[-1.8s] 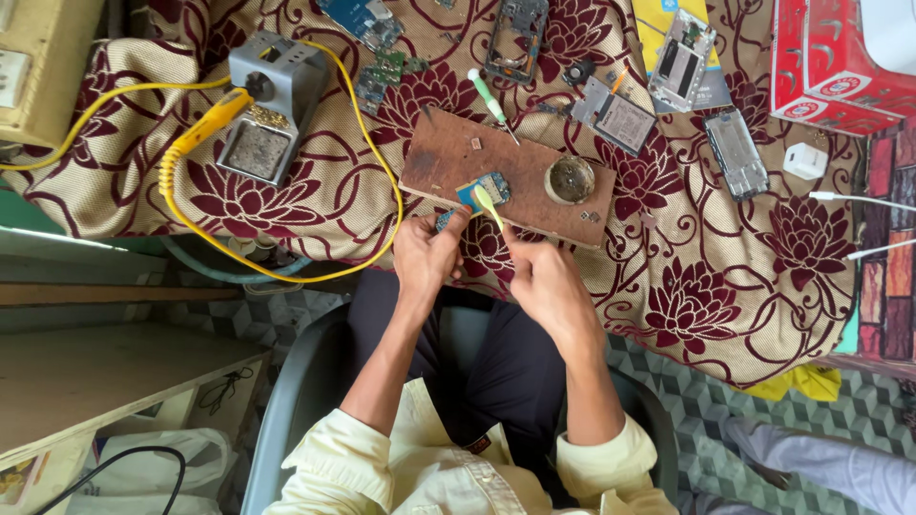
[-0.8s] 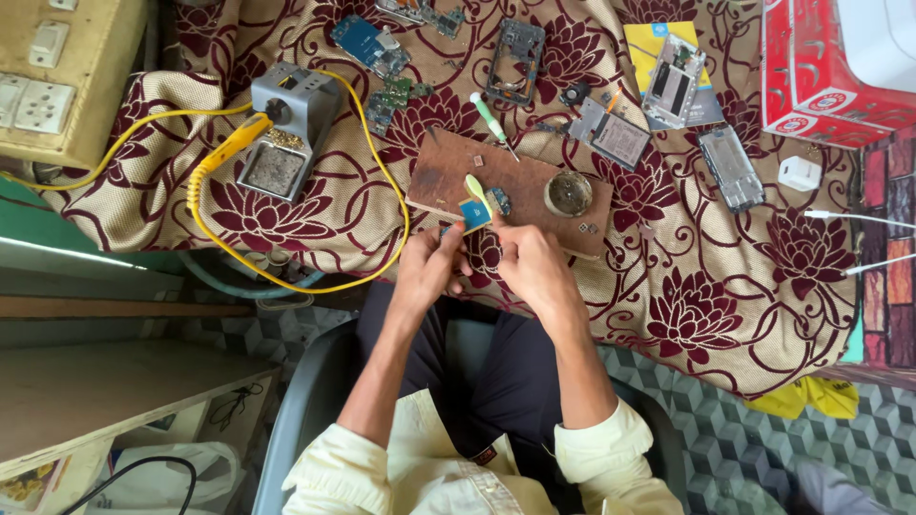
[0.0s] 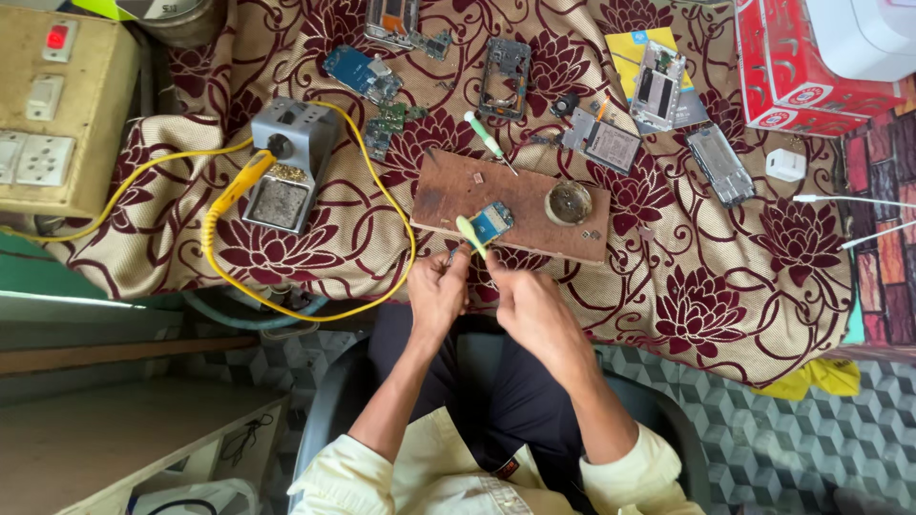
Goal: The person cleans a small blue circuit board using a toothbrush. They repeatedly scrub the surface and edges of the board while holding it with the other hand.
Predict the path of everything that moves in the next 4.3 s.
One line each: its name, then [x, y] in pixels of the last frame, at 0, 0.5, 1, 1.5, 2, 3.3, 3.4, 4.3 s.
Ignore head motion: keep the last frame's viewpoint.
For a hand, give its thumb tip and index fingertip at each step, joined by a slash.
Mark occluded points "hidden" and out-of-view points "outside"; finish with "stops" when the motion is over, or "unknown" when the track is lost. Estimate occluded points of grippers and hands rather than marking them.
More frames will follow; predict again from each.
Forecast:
yellow toothbrush: [484, 253] [488, 252] [500, 239] [485, 263] [509, 252] [506, 254] [509, 252] [473, 258]
right hand: [507, 290]/[490, 263] [512, 286]/[493, 261] [517, 281]/[505, 259] [510, 291]/[499, 278] [519, 284]/[512, 275] [519, 290]/[510, 276] [516, 285]/[508, 264] [498, 289]/[488, 285]

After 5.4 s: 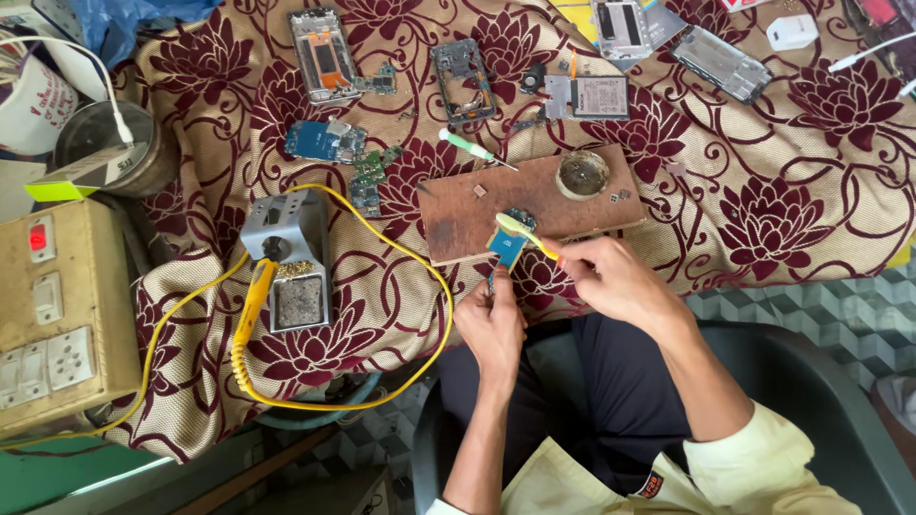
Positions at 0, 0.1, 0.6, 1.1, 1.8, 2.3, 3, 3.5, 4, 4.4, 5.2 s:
small blue circuit board: [507, 246] [515, 243] [514, 243] [511, 241] [510, 244] [509, 245] [505, 245] [508, 247] [503, 248] [495, 260] [492, 269]
yellow toothbrush: [545, 249] [545, 266] [542, 282] [554, 286] [567, 270] [559, 280] [569, 253] [552, 268] [559, 261] [532, 241] [554, 267]
left hand: [500, 268]/[518, 307] [501, 268]/[518, 308] [501, 267]/[518, 308] [499, 268]/[516, 308] [501, 269]/[515, 310] [500, 273]/[515, 310] [494, 271]/[511, 307] [497, 272]/[513, 308] [497, 281]/[521, 307] [525, 294]/[529, 280] [494, 265]/[494, 282]
right hand: [585, 284]/[544, 244] [564, 281]/[546, 272] [573, 304]/[539, 275] [589, 317]/[580, 315] [593, 315]/[564, 289] [585, 297]/[549, 269] [601, 288]/[584, 278] [579, 291]/[558, 281] [536, 285]/[540, 282] [525, 262]/[518, 251] [579, 298]/[554, 263]

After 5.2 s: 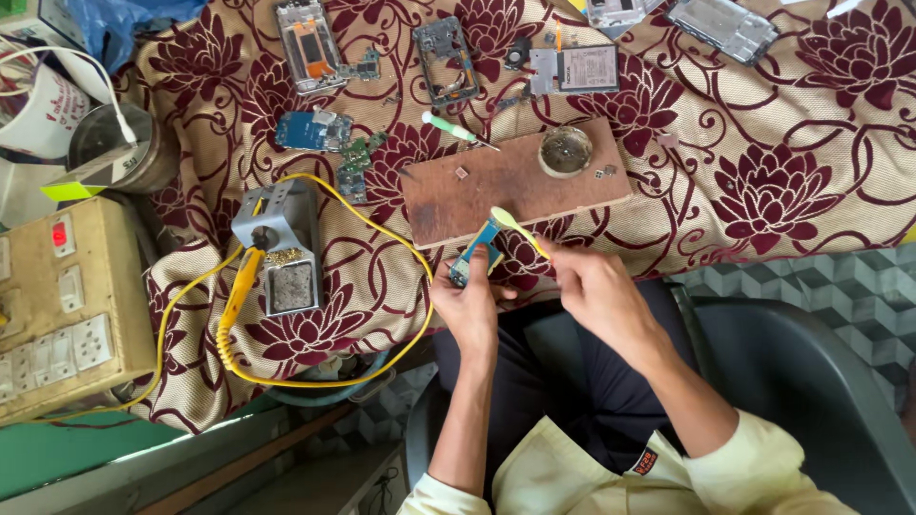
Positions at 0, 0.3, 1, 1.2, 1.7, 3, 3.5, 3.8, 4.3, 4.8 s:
small blue circuit board: [477, 253] [480, 252] [477, 255] [481, 253] [481, 254] [475, 255] [476, 263] [477, 273] stops
yellow toothbrush: [540, 249] [537, 239] [532, 242] [525, 258] [530, 246] [569, 233] [554, 250] [552, 254] [567, 251] [551, 264]
left hand: [477, 249]/[480, 266] [478, 248]/[478, 271] [480, 247]/[479, 269] [481, 246]/[481, 270] [478, 248]/[481, 267] [481, 252]/[475, 252] [482, 263]/[474, 264] [483, 273]/[478, 274] stops
right hand: [565, 280]/[539, 245] [565, 272]/[538, 241] [564, 282]/[533, 237] [560, 280]/[529, 239] [562, 280]/[533, 234] [593, 242]/[587, 228] [576, 250]/[573, 239] [577, 260]/[571, 247] [578, 262]/[573, 253] [581, 268]/[575, 261]

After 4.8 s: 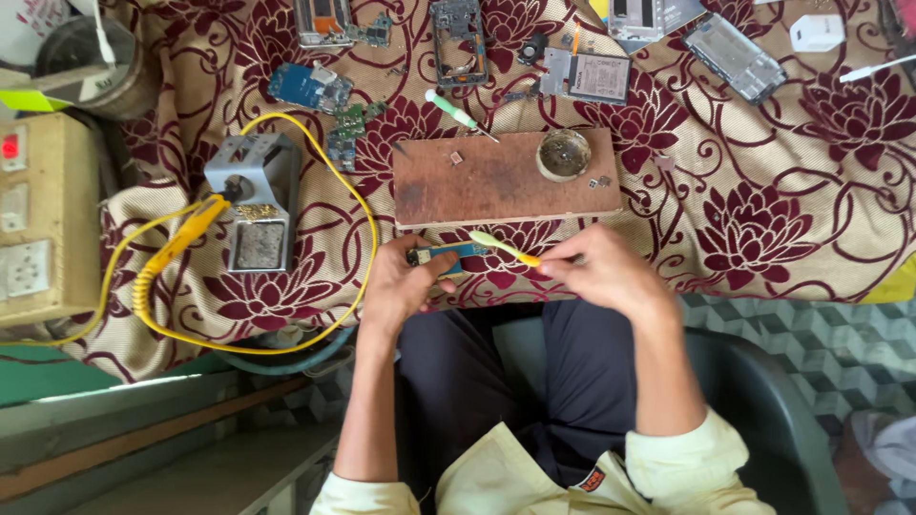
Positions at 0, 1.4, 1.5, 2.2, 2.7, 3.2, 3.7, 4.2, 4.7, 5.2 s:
small blue circuit board: [447, 256] [451, 251] [448, 252] [453, 249] [441, 221] stops
yellow toothbrush: [527, 259] [505, 277] [501, 283] [522, 284] [483, 213] [477, 246] [478, 239] [476, 223] [476, 222] [484, 225]
left hand: [455, 254]/[445, 253] [456, 251]/[446, 252] [456, 251]/[446, 252] [454, 248]/[447, 251] [438, 223]/[441, 228] [436, 219]/[441, 224] stops
right hand: [555, 268]/[551, 260] [513, 305]/[508, 300] [511, 314]/[501, 296] [531, 311]/[523, 302] [499, 256]/[485, 234] [501, 290]/[482, 260] [497, 289]/[478, 243] [492, 276]/[479, 230] [490, 277]/[477, 228] [495, 283]/[481, 229]

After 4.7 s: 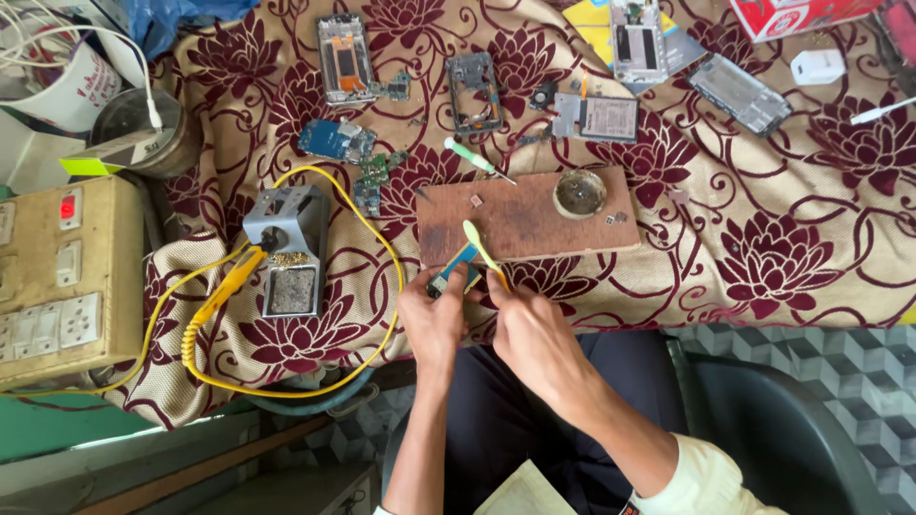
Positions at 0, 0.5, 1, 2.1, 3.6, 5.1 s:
small blue circuit board: [457, 267] [456, 267] [459, 266] [459, 270] [518, 302] [516, 310]
yellow toothbrush: [495, 267] [504, 271] [504, 281] [525, 277] [536, 279] [528, 282]
left hand: [461, 264]/[461, 266] [462, 263]/[462, 267] [461, 262]/[460, 266] [461, 266]/[461, 270] [484, 271]/[494, 264] [501, 281]/[502, 269]
right hand: [510, 321]/[496, 274] [516, 327]/[500, 275] [521, 341]/[502, 287] [550, 297]/[521, 271] [522, 300]/[515, 296] [516, 304]/[521, 304]

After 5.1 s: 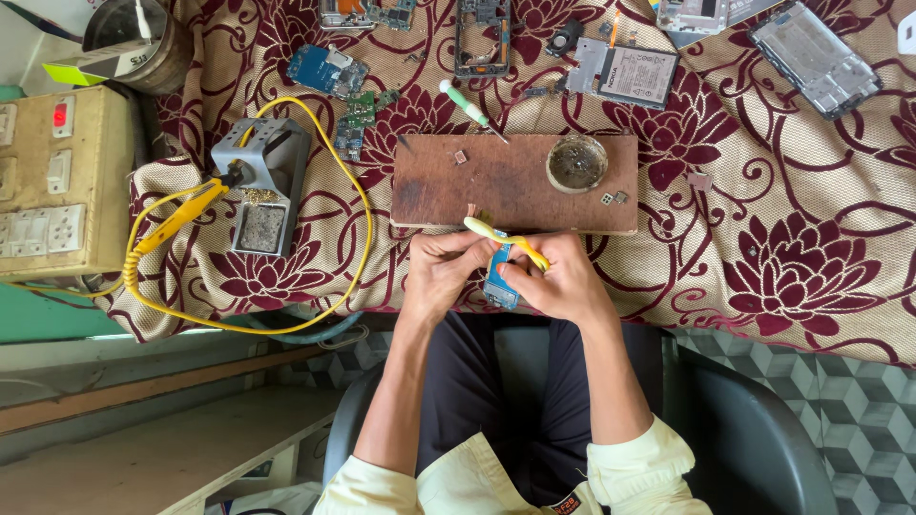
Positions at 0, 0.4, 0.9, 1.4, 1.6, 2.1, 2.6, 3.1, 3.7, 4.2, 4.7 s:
small blue circuit board: [502, 278] [500, 273] [502, 269] [504, 265] [504, 271] [507, 268] [506, 247] [482, 240] [500, 247] stops
yellow toothbrush: [525, 248] [525, 245] [523, 240] [542, 235] [541, 239] [545, 247] [548, 243] [525, 106] [514, 156] stops
green and white precision screwdriver: [472, 112] [472, 112] [472, 112] [472, 112] [472, 112] [472, 112] [472, 112] [472, 112] [485, 109] [527, 125] [608, 245]
left hand: [492, 243]/[496, 230] [489, 235]/[497, 229] [499, 226]/[500, 226] [496, 250]/[486, 219] [501, 247]/[493, 224] [502, 244]/[488, 232] [493, 240]/[487, 224] [476, 215]/[488, 218] [496, 228]/[500, 236] [493, 231]/[497, 236] [497, 238]/[500, 238]
right hand: [503, 271]/[509, 272] [501, 264]/[507, 264] [504, 252]/[514, 258] [511, 263]/[514, 258] [511, 263]/[516, 263] [516, 265]/[525, 269] [515, 256]/[520, 250] [558, 149]/[546, 100] [500, 97]/[500, 53] [526, 139]/[540, 97] [624, 242]/[630, 232]

